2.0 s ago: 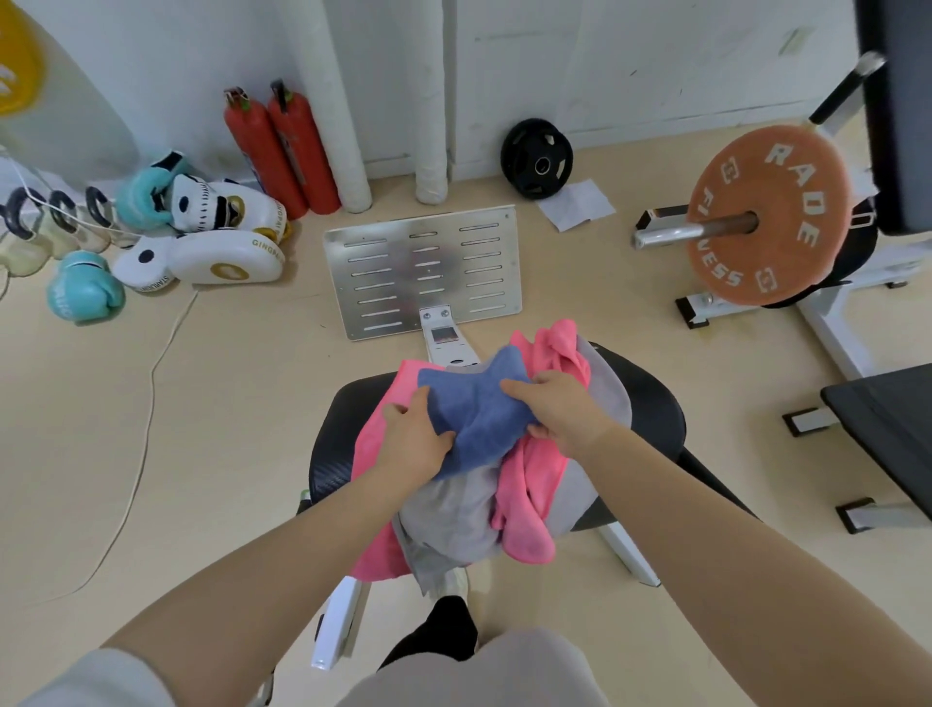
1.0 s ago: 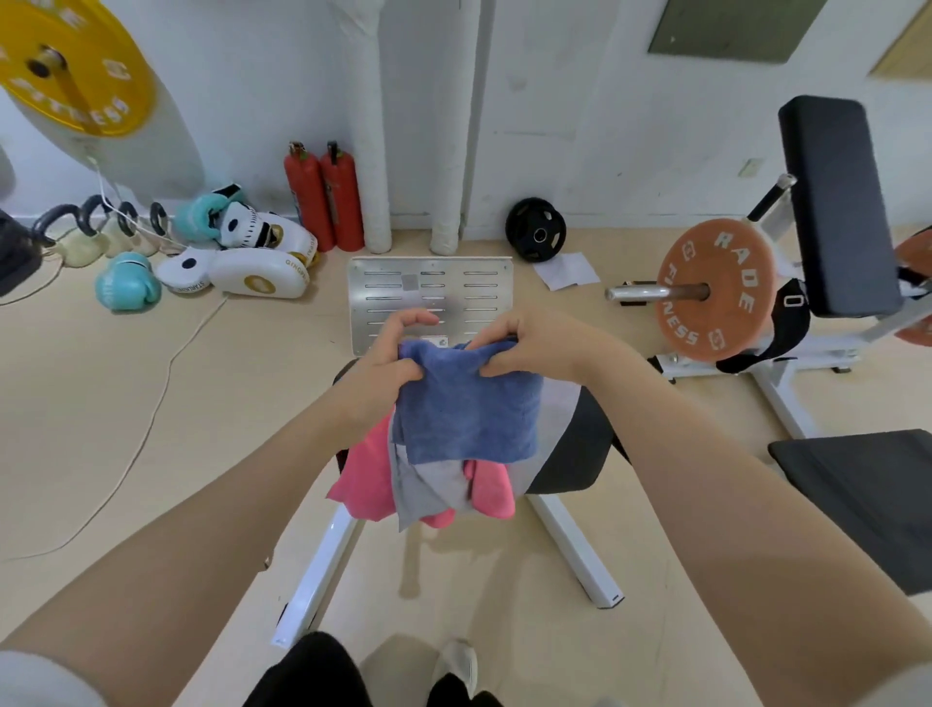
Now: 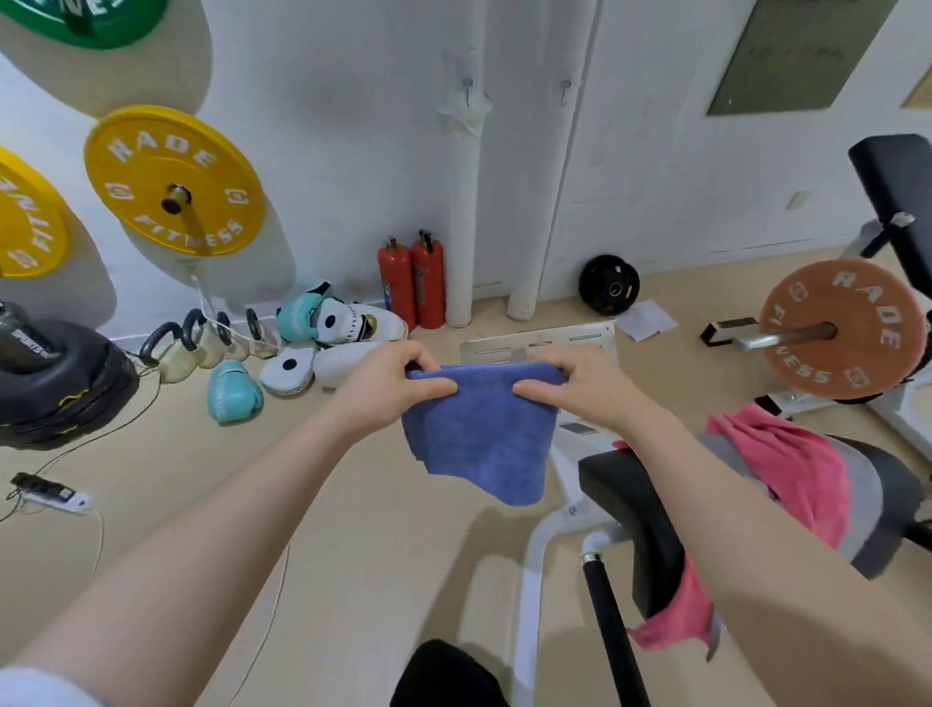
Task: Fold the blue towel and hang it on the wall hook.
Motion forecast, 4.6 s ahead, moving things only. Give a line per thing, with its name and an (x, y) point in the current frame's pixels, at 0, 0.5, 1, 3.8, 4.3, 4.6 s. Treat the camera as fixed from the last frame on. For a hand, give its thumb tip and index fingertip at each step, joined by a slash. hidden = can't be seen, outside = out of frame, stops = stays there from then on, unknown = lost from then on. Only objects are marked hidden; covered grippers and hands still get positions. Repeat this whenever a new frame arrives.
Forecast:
blue towel: (484, 430) (435, 164) (439, 67) outside outside hidden
left hand: (455, 381)/(435, 383) (422, 185)/(420, 198) (458, 79)/(462, 84) outside (486, 5)/outside (488, 75)/(496, 77)
right hand: (515, 386)/(548, 394) (480, 181)/(476, 176) (470, 70)/(470, 53) outside outside (524, 67)/(517, 64)

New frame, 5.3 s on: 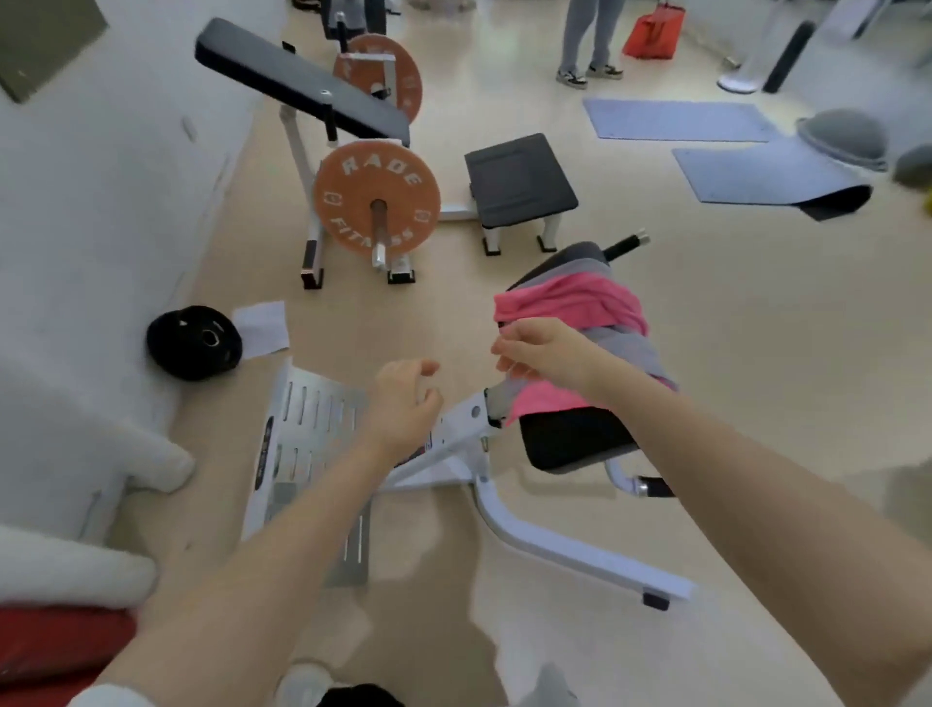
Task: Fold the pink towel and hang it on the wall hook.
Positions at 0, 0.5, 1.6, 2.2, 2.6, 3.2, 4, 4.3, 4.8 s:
pink towel: (574, 303) (574, 303) (649, 295) (811, 315) (862, 367) (763, 324) (729, 266) (768, 281) (820, 333)
left hand: (430, 382)/(433, 360) (623, 382)/(620, 346) (669, 369)/(636, 353) (852, 283)/(832, 226) outside (812, 322)/(807, 327) (779, 239)/(754, 252) (793, 244)/(771, 258) (890, 284)/(880, 296)
right hand: (497, 346)/(492, 358) (703, 356)/(684, 347) (693, 259)/(692, 261) (880, 256)/(902, 260) (914, 241)/(924, 246) (831, 207)/(810, 209) (766, 200)/(777, 203) (811, 190)/(832, 195) (837, 208)/(861, 216)

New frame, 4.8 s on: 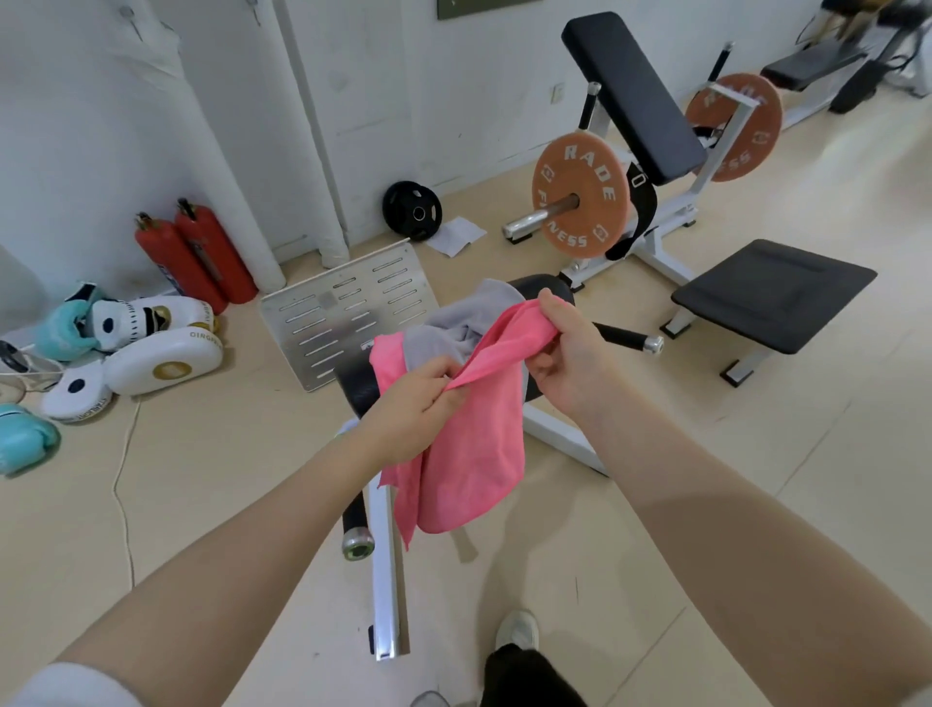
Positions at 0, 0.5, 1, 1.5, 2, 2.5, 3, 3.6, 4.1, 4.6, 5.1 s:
pink towel: (473, 430) (500, 389) (495, 338) (497, 333) (494, 321) (479, 321) (469, 333) (443, 336) (443, 323) (447, 330) (468, 326)
left hand: (466, 381)/(469, 398) (448, 369)/(435, 371) (441, 317)/(436, 330) (451, 309)/(456, 304) (456, 280)/(456, 273) (441, 274)/(458, 265) (452, 288)/(464, 276) (388, 250)/(404, 246) (392, 253)/(405, 253) (432, 315)/(445, 301) (406, 304)/(412, 301)
right hand: (539, 292)/(546, 316) (541, 302)/(555, 301) (521, 260)/(511, 257) (452, 310)/(441, 295) (455, 299)/(446, 300) (436, 287)/(443, 269) (431, 293)/(434, 304) (493, 325)/(477, 336) (540, 272)/(530, 274) (541, 252)/(533, 250) (508, 253)/(500, 256)

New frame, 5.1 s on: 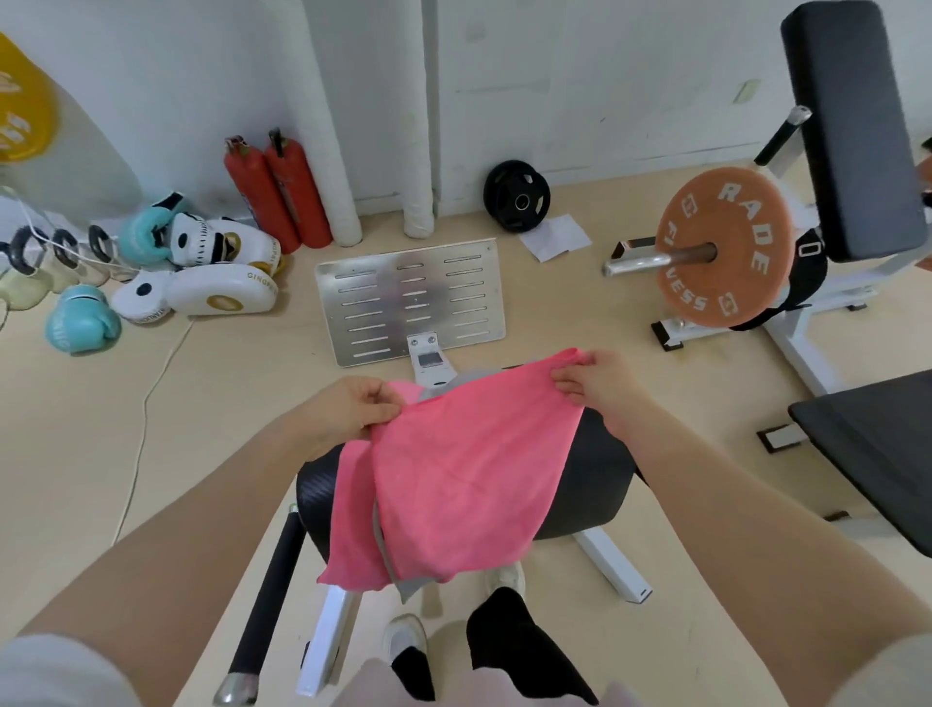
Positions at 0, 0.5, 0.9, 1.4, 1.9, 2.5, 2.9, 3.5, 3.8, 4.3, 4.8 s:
pink towel: (469, 466) (471, 444) (472, 452) (518, 550) (504, 498) (500, 454) (491, 462) (501, 474) (504, 486) (486, 497) (443, 487)
left hand: (397, 413)/(403, 414) (371, 370)/(378, 366) (406, 404)/(386, 398) (492, 538)/(472, 523) (410, 455)/(407, 475) (397, 428)/(395, 427) (408, 520)/(402, 541) (395, 537)/(412, 541) (406, 526)/(408, 562) (418, 503)/(414, 482) (414, 531)/(434, 492)
right hand: (565, 374)/(554, 370) (545, 329)/(539, 344) (541, 366)/(528, 359) (567, 473)/(521, 446) (605, 425)/(593, 424) (595, 410)/(592, 407) (595, 480)/(596, 485) (625, 484)/(618, 482) (625, 501)/(625, 497) (555, 476)/(530, 473) (443, 548)/(424, 511)

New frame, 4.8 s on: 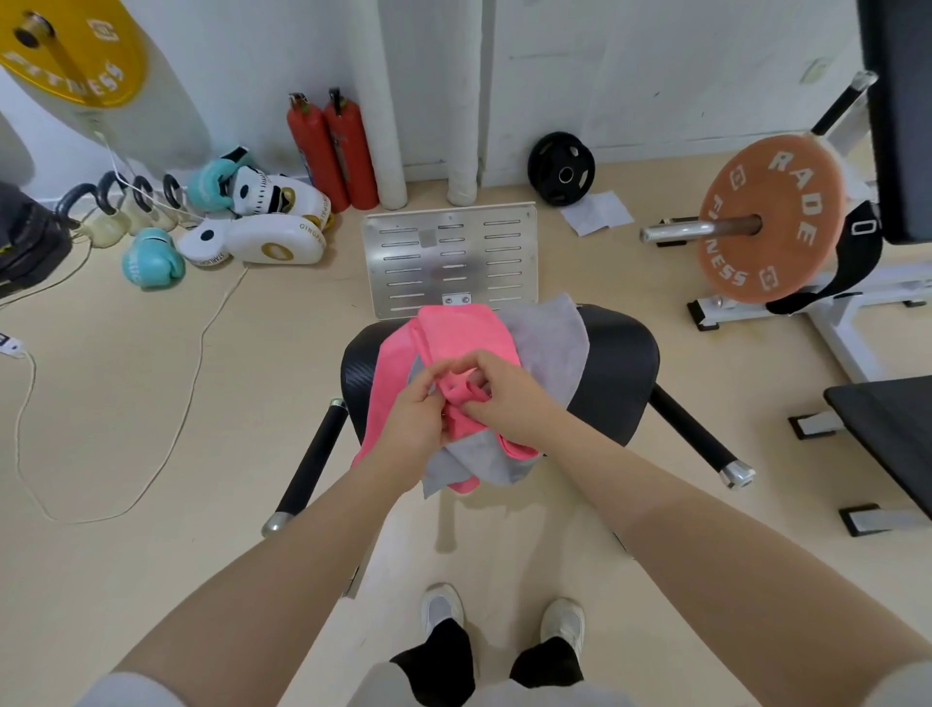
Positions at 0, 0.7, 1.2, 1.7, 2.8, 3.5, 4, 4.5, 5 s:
pink towel: (469, 357) (459, 364) (458, 364) (459, 365) (459, 367) (495, 352) (499, 399) (489, 378) (485, 346)
left hand: (441, 393)/(460, 366) (433, 392)/(450, 381) (441, 382)/(450, 393) (442, 403)/(445, 386) (445, 406)/(462, 387) (438, 346)/(455, 338) (440, 292)/(442, 282) (455, 312)/(460, 305) (431, 286)/(454, 268)
right hand: (465, 405)/(451, 376) (464, 397)/(463, 386) (454, 421)/(456, 400) (462, 396)/(465, 395) (469, 404)/(463, 400) (553, 356)/(544, 350) (630, 285)/(581, 286) (547, 304)/(551, 322) (515, 276)/(509, 274)

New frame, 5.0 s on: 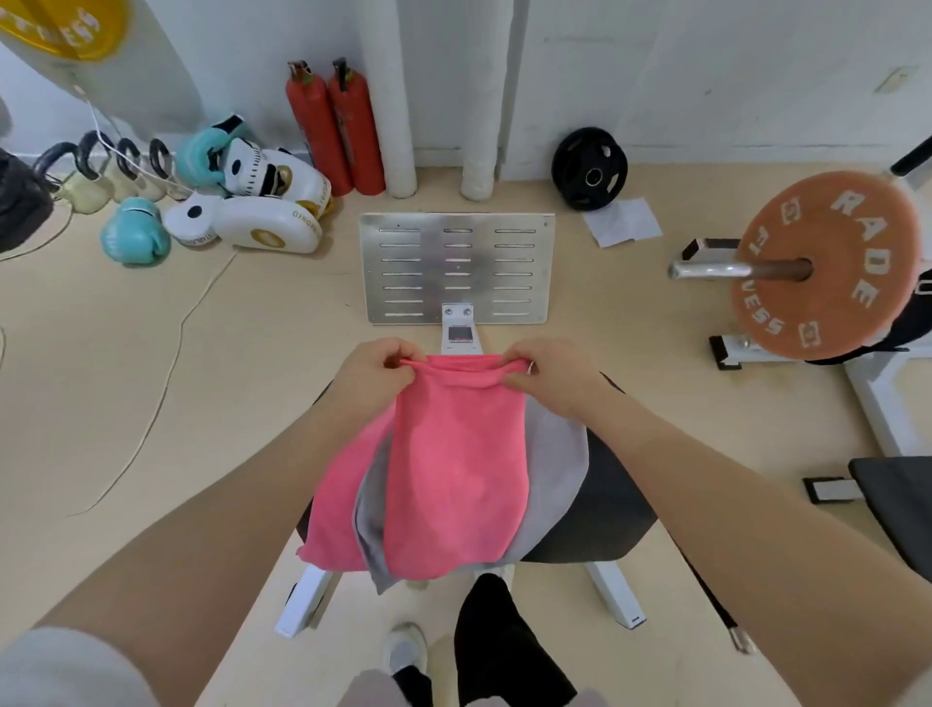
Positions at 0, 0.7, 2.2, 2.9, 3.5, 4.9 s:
pink towel: (457, 464) (452, 465) (462, 506) (464, 521) (470, 542) (462, 467)
left hand: (397, 377)/(426, 364) (395, 387)/(377, 355) (427, 506)/(435, 518) (444, 525)/(450, 530) (441, 555)/(438, 574) (420, 495)/(410, 482)
right hand: (505, 373)/(499, 363) (500, 399)/(512, 404) (504, 514)/(503, 481) (555, 568)/(532, 562) (574, 637)/(534, 621) (512, 406)/(513, 412)

